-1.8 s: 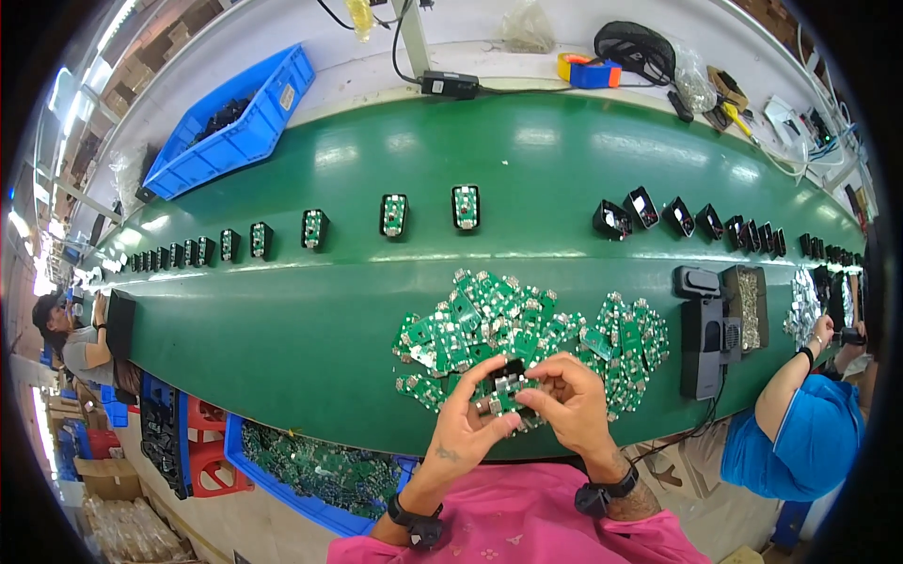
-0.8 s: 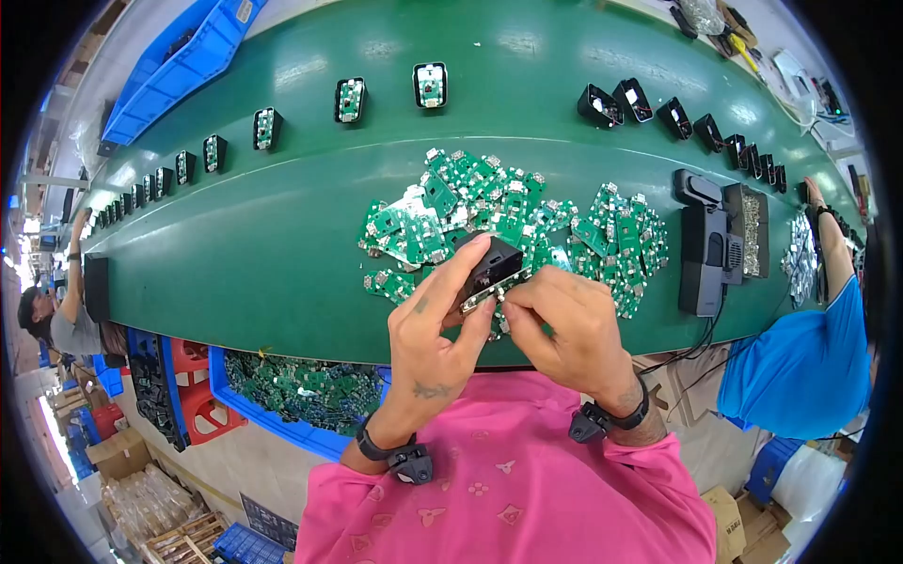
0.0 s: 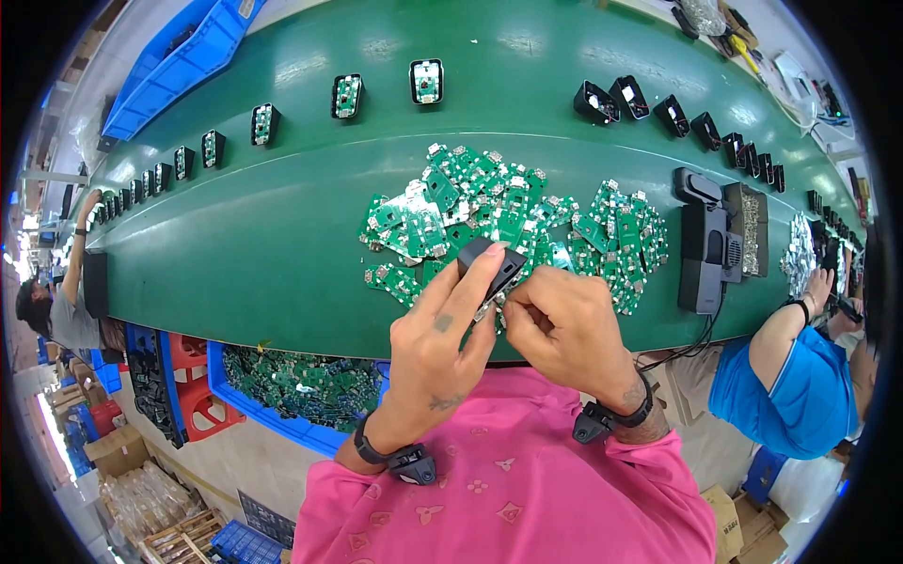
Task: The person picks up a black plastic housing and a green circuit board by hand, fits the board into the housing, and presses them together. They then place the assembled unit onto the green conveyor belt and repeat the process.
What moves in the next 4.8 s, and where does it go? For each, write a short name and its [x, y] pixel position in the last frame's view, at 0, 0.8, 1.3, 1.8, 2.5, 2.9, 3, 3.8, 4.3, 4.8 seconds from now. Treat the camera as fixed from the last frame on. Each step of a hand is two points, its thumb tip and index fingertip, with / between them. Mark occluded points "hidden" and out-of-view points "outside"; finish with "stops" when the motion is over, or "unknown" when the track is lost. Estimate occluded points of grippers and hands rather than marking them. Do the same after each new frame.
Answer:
black plastic housing: [492, 266] [501, 250] [509, 225] [493, 230] [488, 229] [440, 191] [476, 131] [507, 79] stops
green circuit board: [495, 300] [487, 284] [500, 251] [493, 237] [488, 232] [442, 197] [476, 133] [505, 78] stops
black plastic housing: [595, 103] [595, 103] [595, 103] [595, 103] [595, 103] [595, 103] [595, 103] [524, 187] [503, 240] [491, 238]
left hand: [483, 308]/[491, 251] [496, 296]/[491, 232] [479, 262]/[495, 208] [479, 251]/[476, 205] [475, 233]/[477, 206] [435, 196]/[425, 169] [426, 182]/[403, 154] [516, 275]/[494, 206] [506, 299]/[508, 260] [473, 263]/[491, 277]
right hand: [512, 307]/[521, 307] [503, 294]/[510, 283] [509, 265]/[517, 274] [504, 254]/[521, 271] [496, 239]/[495, 203] [460, 187]/[455, 161] [483, 126]/[482, 105] [526, 232]/[540, 185] [525, 292]/[529, 289] [564, 230]/[567, 219]

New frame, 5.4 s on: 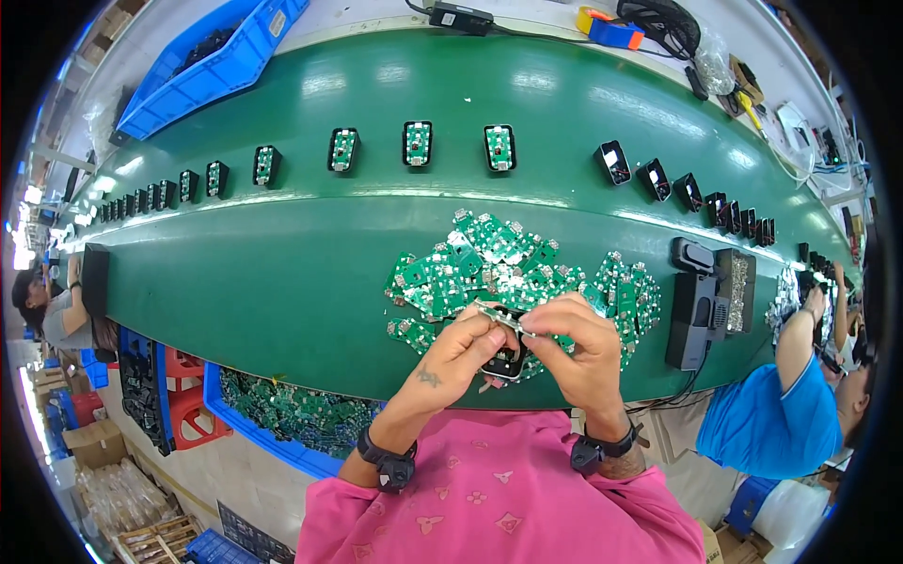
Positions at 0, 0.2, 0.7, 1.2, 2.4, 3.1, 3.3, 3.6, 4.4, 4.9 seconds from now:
black plastic housing: [504, 350] [506, 363] [513, 326] [518, 328] [513, 306] [504, 300] [515, 303] [523, 290] [509, 296] [491, 276]
green circuit board: [504, 320] [501, 335] [515, 340] [514, 335] [510, 326] [514, 310] [525, 337] [518, 328] [507, 300] [489, 278]
left hand: [501, 334]/[513, 347] [504, 343]/[514, 352] [507, 347]/[505, 289] [515, 343]/[518, 297] [507, 332]/[508, 282] [509, 334]/[508, 276] [513, 334]/[518, 281] [503, 327]/[526, 279] [510, 300]/[508, 276] [491, 275]/[488, 249]
right hand: [533, 337]/[532, 326] [533, 348]/[530, 340] [545, 352]/[536, 347] [526, 340]/[526, 332] [529, 332]/[532, 331] [544, 316]/[543, 310] [555, 312]/[551, 320] [535, 326]/[540, 343] [529, 305]/[532, 273] [510, 279]/[504, 247]

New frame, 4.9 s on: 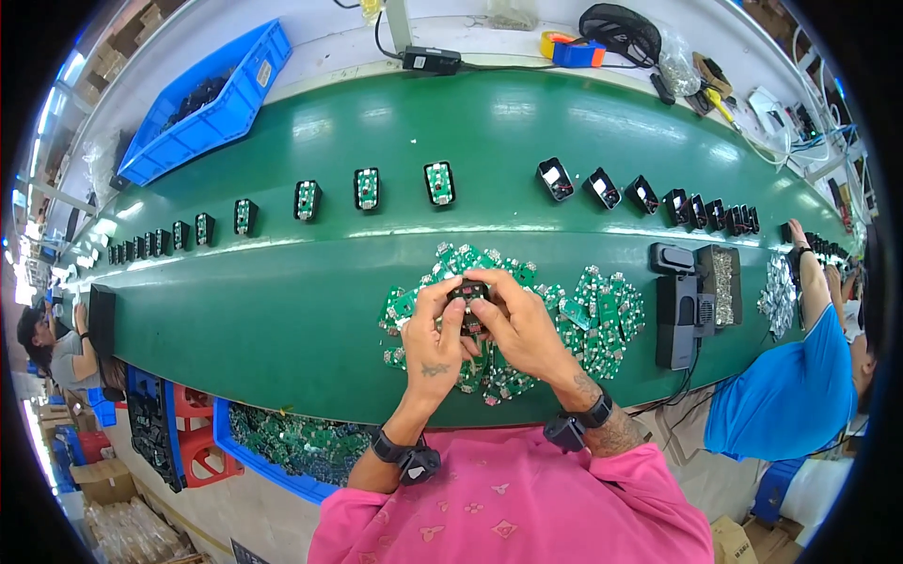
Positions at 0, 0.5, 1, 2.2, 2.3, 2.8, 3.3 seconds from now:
black plastic housing: [471, 303] [457, 187] stops
green circuit board: [471, 306] [457, 185] stops
black plastic housing: [555, 179] [558, 175] [479, 313] [462, 325] [463, 331] [469, 310] [488, 329]
green circuit board: hidden hidden hidden [505, 326] [493, 327] [480, 340] [485, 343]
left hand: [459, 300]/[455, 276] [415, 321]/[413, 300] [461, 362]/[445, 299] [485, 342]/[486, 336] [482, 340]/[483, 336] [489, 357]/[472, 291] [494, 355]/[488, 300]
right hand: [479, 303]/[471, 273] [509, 181]/[523, 164] [447, 333]/[476, 315] [510, 344]/[514, 322] [507, 348]/[508, 324] [513, 354]/[497, 332] [500, 348]/[498, 342]

